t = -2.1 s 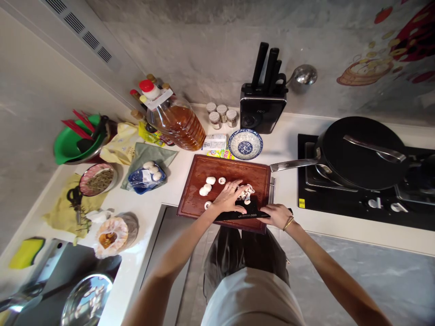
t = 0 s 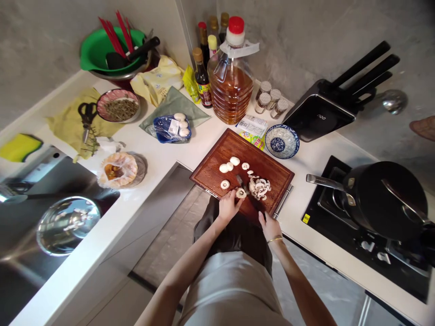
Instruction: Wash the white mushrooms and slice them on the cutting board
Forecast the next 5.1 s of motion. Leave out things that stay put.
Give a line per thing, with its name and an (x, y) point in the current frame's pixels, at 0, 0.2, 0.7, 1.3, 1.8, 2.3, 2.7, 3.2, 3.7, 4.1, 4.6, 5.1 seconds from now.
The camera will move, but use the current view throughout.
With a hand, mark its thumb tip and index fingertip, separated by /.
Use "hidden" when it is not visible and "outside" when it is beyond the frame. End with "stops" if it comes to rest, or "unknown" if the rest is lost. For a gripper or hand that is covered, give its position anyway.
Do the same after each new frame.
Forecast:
black kitchen knife: (251, 197) (254, 196) (260, 203) (260, 198) (255, 201) (255, 203) (252, 199) (255, 205) (252, 199) (253, 196) (254, 204) (248, 195)
right hand: (260, 213)/(260, 215) (264, 215)/(263, 216) (270, 221)/(270, 223) (270, 220)/(268, 222) (265, 221)/(265, 222) (264, 223)/(265, 224) (259, 216)/(260, 217) (265, 222)/(265, 220) (260, 216)/(261, 219) (262, 216)/(263, 218) (265, 222)/(266, 224) (258, 212)/(259, 214)

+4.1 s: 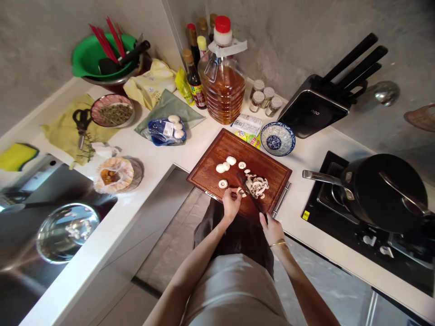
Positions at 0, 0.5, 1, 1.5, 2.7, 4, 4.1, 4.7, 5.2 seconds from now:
black kitchen knife: (251, 195) (251, 202) (245, 193) (251, 204) (246, 192) (245, 198) (243, 197) (244, 199) (243, 201)

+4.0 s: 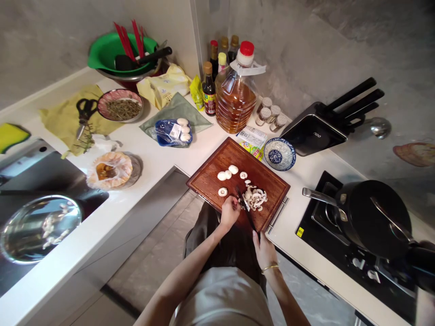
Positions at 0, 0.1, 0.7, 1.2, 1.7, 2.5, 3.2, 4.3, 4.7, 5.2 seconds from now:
black kitchen knife: (247, 210) (245, 209) (247, 210) (244, 212) (245, 202) (258, 212) (252, 216) (263, 186) stops
white mushroom: (240, 202) (240, 203) (239, 204) (239, 203) (237, 202) (253, 202) (252, 206) hidden hidden hidden
left hand: (237, 205)/(237, 204) (238, 205)/(238, 205) (237, 205)/(237, 205) (237, 206)/(237, 204) (235, 204)/(235, 202) (253, 212)/(242, 204) (252, 210)/(248, 196) (253, 202)/(255, 195) (285, 212)/(287, 205) (348, 243)/(353, 230)
right hand: (254, 231)/(255, 232) (252, 228)/(254, 231) (257, 234)/(255, 232) (252, 232)/(254, 233) (254, 225)/(251, 228) (265, 229)/(269, 225) (265, 235)/(268, 230) (277, 206)/(279, 202) (279, 208)/(280, 203) (382, 294)/(384, 290)

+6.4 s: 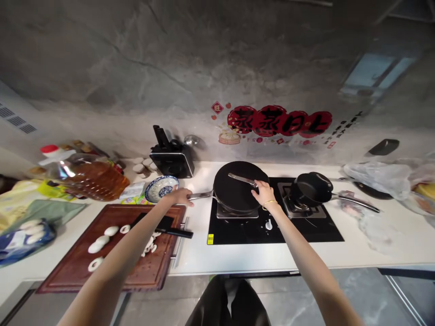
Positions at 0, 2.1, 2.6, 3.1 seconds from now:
large black pan lid with steel handle: (242, 183) (420, 231) (418, 227) (414, 220)
right hand: (254, 190)/(254, 181) outside/(432, 233) unknown

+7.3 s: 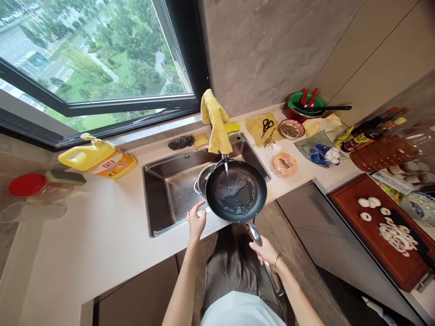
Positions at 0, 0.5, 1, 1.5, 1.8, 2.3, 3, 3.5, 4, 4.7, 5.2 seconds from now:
right hand: (249, 242)/(255, 243) (249, 242)/(256, 243) (248, 242)/(255, 243) (249, 243)/(255, 244) (249, 242)/(255, 243) (248, 242)/(255, 243) (248, 242)/(255, 244) (249, 243)/(255, 242) (248, 242)/(255, 242) (253, 237)/(254, 233) (250, 236)/(251, 235)

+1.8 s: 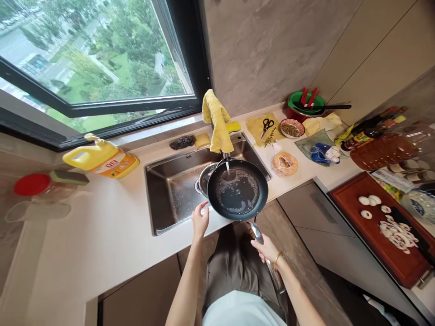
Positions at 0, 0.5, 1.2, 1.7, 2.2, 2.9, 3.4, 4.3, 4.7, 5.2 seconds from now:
right hand: (250, 240)/(257, 241) (250, 239)/(257, 241) (250, 240)/(256, 241) (250, 240)/(256, 240) (250, 240)/(256, 240) (254, 235)/(256, 231) (251, 234)/(252, 233) stops

